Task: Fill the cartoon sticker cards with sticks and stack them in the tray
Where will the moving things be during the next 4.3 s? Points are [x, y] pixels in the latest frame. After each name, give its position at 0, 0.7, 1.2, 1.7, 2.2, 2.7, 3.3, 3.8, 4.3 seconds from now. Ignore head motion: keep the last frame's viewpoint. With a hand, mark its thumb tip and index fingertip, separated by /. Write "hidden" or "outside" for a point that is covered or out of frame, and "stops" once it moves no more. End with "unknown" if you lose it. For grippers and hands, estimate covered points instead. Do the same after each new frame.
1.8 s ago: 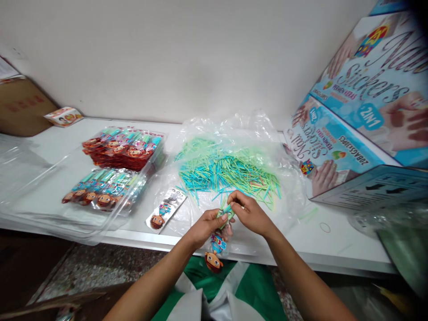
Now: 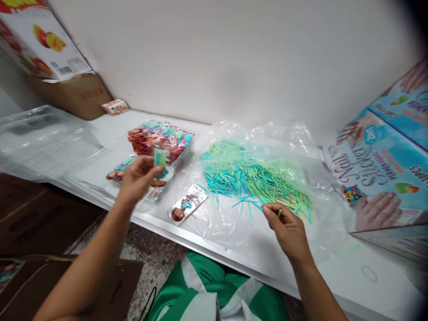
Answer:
cartoon sticker card packet: [159, 167] [129, 164] [123, 168] stops
cartoon sticker card packet: [189, 203] [189, 203] [190, 205] [206, 207] [215, 208] [223, 209] [229, 222] stops
bunch of green and blue sticks: hidden hidden hidden hidden hidden [254, 200] [262, 202] [266, 203] [285, 205]
left hand: [164, 169]/[160, 164] [141, 154]/[132, 151] [194, 193]/[187, 189] [207, 187]/[206, 194] [200, 186]/[200, 180] [224, 199]/[228, 203] [228, 205]/[229, 214] stops
right hand: [266, 210]/[264, 211] [268, 210]/[261, 205] [266, 217]/[260, 219] [270, 215]/[269, 211] [253, 200]/[255, 203] [257, 206]/[259, 205] [262, 206]/[267, 205] [269, 212]/[269, 212] [286, 205]/[281, 205]

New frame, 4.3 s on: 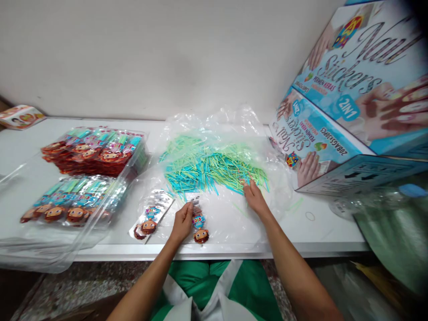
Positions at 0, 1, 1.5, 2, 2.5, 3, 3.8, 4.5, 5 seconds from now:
cartoon sticker card packet: [199, 221] [200, 224] [200, 223] [200, 222] [200, 223] [196, 223] [205, 232] [205, 236] [201, 230]
bunch of green and blue sticks: [245, 185] [248, 193] [246, 191] [242, 195] [246, 200] [244, 202] [233, 203] [226, 208] [224, 211]
left hand: [193, 206]/[197, 211] [195, 207]/[199, 210] [195, 207]/[199, 210] [195, 207]/[199, 210] [194, 207]/[199, 210] [193, 203]/[196, 209] [213, 211]/[213, 212] [213, 215]/[216, 215] [212, 215]/[212, 218]
right hand: [245, 186]/[242, 187] [248, 195]/[248, 197] [242, 192]/[240, 193] [238, 197]/[238, 189] [240, 194]/[244, 185] [238, 197]/[232, 196] [224, 203]/[216, 193] [215, 209]/[208, 211] [221, 217]/[212, 195]

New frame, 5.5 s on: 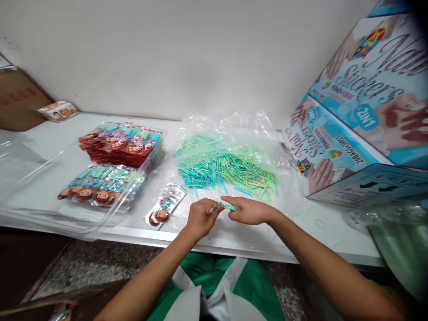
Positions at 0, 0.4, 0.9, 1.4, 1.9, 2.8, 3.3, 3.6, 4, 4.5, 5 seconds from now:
cartoon sticker card packet: [215, 212] [222, 212] [221, 228] [219, 246] [219, 233] [215, 231] [217, 232] stops
bunch of green and blue sticks: [229, 207] [229, 210] [233, 214] [229, 209] [225, 203] [218, 199] [221, 201] stops
left hand: [222, 208]/[224, 209] [220, 210]/[224, 208] [225, 221]/[227, 222] [233, 219]/[239, 224] [234, 208]/[234, 216] [223, 205]/[224, 206] [226, 207]/[227, 206] stops
right hand: [233, 213]/[220, 197] [237, 214]/[226, 183] [230, 229]/[222, 183] [213, 203]/[218, 187] [216, 186]/[216, 197] [227, 199]/[228, 202] [226, 198]/[223, 201] [228, 200]/[224, 195] [227, 200]/[225, 202] [226, 199]/[225, 199] [230, 203]/[226, 195]

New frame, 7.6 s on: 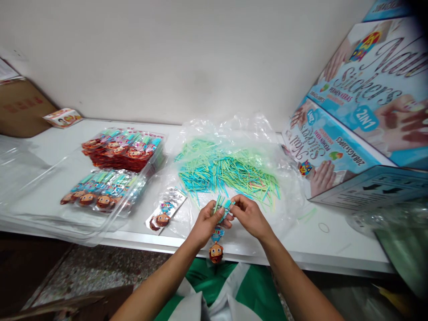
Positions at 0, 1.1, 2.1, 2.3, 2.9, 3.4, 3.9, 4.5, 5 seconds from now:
cartoon sticker card packet: [218, 233] [219, 236] [218, 233] [214, 225] [210, 212] [165, 203] [59, 182] [79, 187] [77, 186]
bunch of green and blue sticks: [223, 205] [224, 207] [223, 209] [219, 203] [211, 211] [169, 193] [67, 168] hidden hidden
left hand: [225, 208]/[225, 210] [228, 212]/[228, 212] [228, 212]/[225, 215] [221, 208]/[218, 210] [217, 223]/[215, 199] [172, 200]/[171, 196] [76, 170]/[61, 163] [85, 193]/[88, 182] [173, 201]/[166, 195]
right hand: [230, 206]/[230, 205] [229, 206]/[228, 201] [228, 206]/[228, 203] [226, 208]/[227, 208] [225, 209]/[223, 210] [229, 197]/[229, 201] [228, 210]/[230, 214] [224, 209]/[226, 212] [220, 210]/[221, 215]

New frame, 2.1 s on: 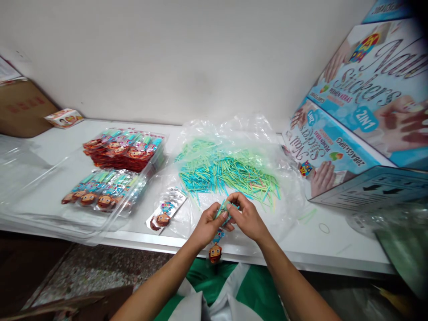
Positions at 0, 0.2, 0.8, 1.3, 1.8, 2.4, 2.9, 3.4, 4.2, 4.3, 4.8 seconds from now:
cartoon sticker card packet: [219, 233] [214, 225] [211, 212] [166, 203] [61, 182] [81, 187] stops
cartoon sticker card packet: [169, 208] [169, 208] [169, 208] [169, 208] [169, 208] [169, 208] [171, 204] [165, 208] [208, 221] [208, 219] [204, 221]
bunch of green and blue sticks: [224, 209] [220, 203] [211, 211] [170, 193] [69, 167] hidden hidden hidden hidden hidden hidden
left hand: [229, 212]/[225, 215] [222, 207]/[218, 210] [218, 223]/[216, 199] [173, 200]/[172, 196] [78, 170]/[63, 162] [87, 193]/[89, 182] [174, 201]/[166, 195] [167, 197]/[164, 196] [212, 204]/[215, 204] [213, 205]/[214, 205] [206, 205]/[208, 205]
right hand: [228, 206]/[228, 203] [226, 208]/[228, 208] [226, 208]/[223, 210] [230, 197]/[229, 201] [229, 210]/[231, 214] [225, 209]/[227, 212] [221, 210]/[222, 215] [224, 213]/[223, 220] [218, 219]/[218, 226] [223, 213]/[223, 220] [213, 183]/[220, 183]

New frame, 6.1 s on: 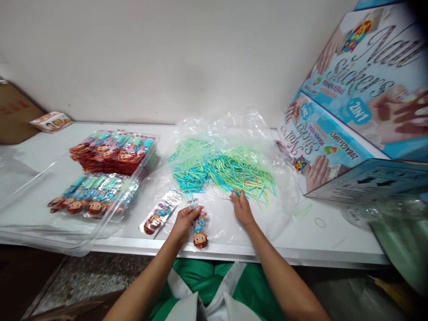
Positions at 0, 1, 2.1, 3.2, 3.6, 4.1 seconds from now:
cartoon sticker card packet: [198, 226] [198, 226] [208, 225] [208, 216] [207, 227] [205, 244]
bunch of green and blue sticks: [237, 193] [241, 192] [224, 204] [218, 213] [221, 216] [217, 216]
left hand: [201, 209]/[203, 207] [201, 209]/[203, 208] [214, 210]/[217, 212] [210, 215]/[217, 210] [215, 221]/[219, 218] [224, 220]/[226, 220]
right hand: [235, 194]/[233, 193] [237, 191]/[237, 184] [217, 204]/[212, 204] [223, 220]/[214, 197] [221, 224]/[207, 194] [207, 190]/[209, 200]

